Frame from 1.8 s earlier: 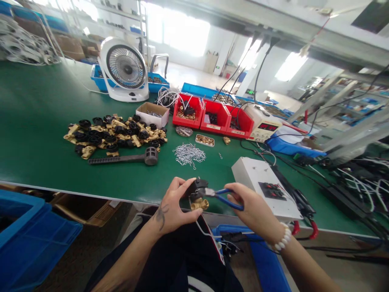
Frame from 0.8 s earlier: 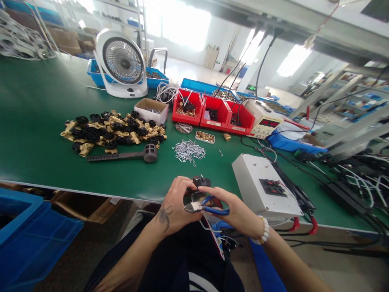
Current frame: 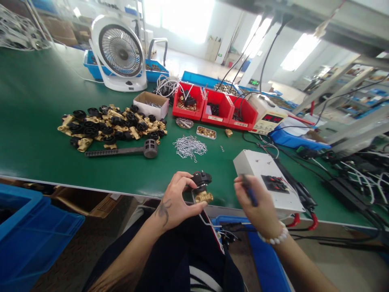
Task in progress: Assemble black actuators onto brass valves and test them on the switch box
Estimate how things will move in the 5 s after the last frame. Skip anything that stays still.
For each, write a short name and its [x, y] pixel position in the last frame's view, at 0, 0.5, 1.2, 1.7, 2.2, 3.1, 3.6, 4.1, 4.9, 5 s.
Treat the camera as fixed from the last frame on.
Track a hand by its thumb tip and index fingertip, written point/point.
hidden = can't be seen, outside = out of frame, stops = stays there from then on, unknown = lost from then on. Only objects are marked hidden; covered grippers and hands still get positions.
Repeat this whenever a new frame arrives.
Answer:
blue-handled cutting pliers: [249, 190] [226, 193] [222, 193] [252, 182] [256, 189] [223, 191] [267, 183] [230, 188] [221, 192] [224, 190]
right hand: [239, 184]/[236, 181] [238, 189]/[231, 187] [239, 189]/[231, 187] [245, 182]/[241, 179] [246, 184]/[241, 181] [240, 187]/[232, 186] [250, 180]/[246, 175] [244, 185]/[237, 183] [239, 191]/[230, 190] [239, 187]/[231, 185]

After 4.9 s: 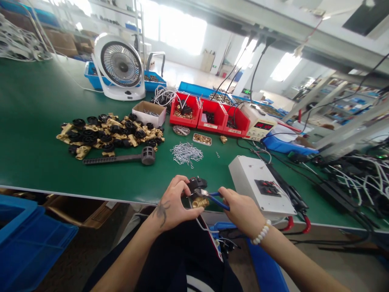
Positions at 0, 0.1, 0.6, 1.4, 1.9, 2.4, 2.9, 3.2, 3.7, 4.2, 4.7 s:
black actuator on brass valve: [197, 191] [196, 193] [198, 192] [197, 193] [207, 196] [228, 203] [221, 198] [214, 201] [222, 218] [207, 200] [214, 207]
blue-handled cutting pliers: [216, 198] [219, 195] [237, 190] [216, 200] hidden hidden hidden [233, 200] stops
left hand: [199, 208]/[189, 198] [199, 208]/[188, 198] [199, 208]/[189, 197] [199, 209]/[189, 198] [209, 214]/[204, 197] [219, 212]/[223, 215] [213, 198]/[204, 181] [227, 207]/[210, 187] [240, 239]/[216, 200] [206, 190]/[201, 187] [209, 194]/[206, 190]
right hand: [234, 197]/[225, 195] [233, 193]/[226, 191] [236, 189]/[229, 186] [232, 197]/[223, 195] [213, 196]/[212, 179] [236, 211]/[233, 186] [231, 208]/[225, 185] [244, 165]/[243, 160] [247, 166]/[246, 166] [249, 163]/[247, 165] [252, 161]/[250, 165]

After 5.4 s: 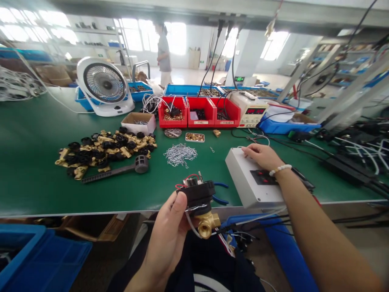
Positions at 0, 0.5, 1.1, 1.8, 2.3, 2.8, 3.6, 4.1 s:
black actuator on brass valve: [199, 202] [199, 203] [199, 203] [199, 203] [195, 205] [196, 205] [210, 218] [185, 192]
left hand: [184, 190]/[196, 185] [184, 192]/[195, 190] [184, 193]/[195, 189] [184, 191]/[195, 190] [182, 191]/[197, 194] [177, 190]/[199, 194] [226, 232]/[195, 200] [191, 192]/[176, 180]
right hand: [240, 148]/[244, 156] [240, 148]/[245, 157] [239, 147]/[245, 157] [239, 147]/[245, 157] [238, 146]/[245, 157] [239, 147]/[245, 156] [305, 187]/[302, 192] [312, 202]/[303, 210]

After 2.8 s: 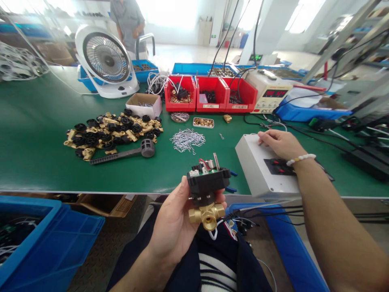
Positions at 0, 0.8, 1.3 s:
black actuator on brass valve: [207, 191] [225, 206] [193, 177]
left hand: [187, 175]/[211, 180] [242, 221]/[208, 185] [200, 178]/[184, 165]
right hand: [255, 133]/[260, 144] [328, 179]/[322, 184] [332, 195]/[319, 202]

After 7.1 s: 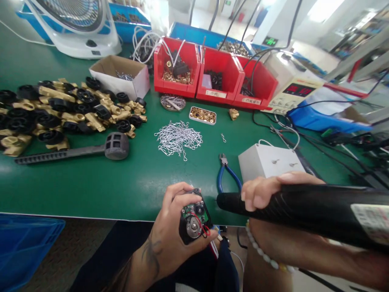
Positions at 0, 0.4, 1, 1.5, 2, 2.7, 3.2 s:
black actuator on brass valve: [194, 217] [199, 221] [202, 222] [202, 222] [203, 220] [209, 229] [210, 230]
black electric screwdriver: hidden [306, 207] [323, 233] [317, 195] [321, 204] [329, 133] [281, 120]
left hand: [208, 226]/[200, 201] [211, 226]/[205, 202] [212, 225]/[207, 204] [211, 227]/[207, 203] [213, 225]/[208, 202] [215, 232]/[209, 217] [213, 230]/[210, 218]

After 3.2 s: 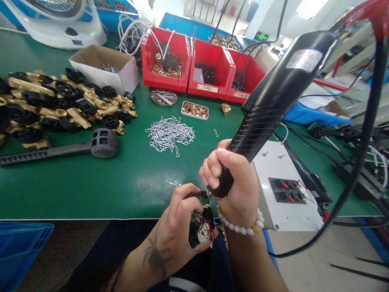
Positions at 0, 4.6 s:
black actuator on brass valve: [202, 223] [185, 203]
left hand: [206, 223]/[203, 211] [201, 216]/[188, 168]

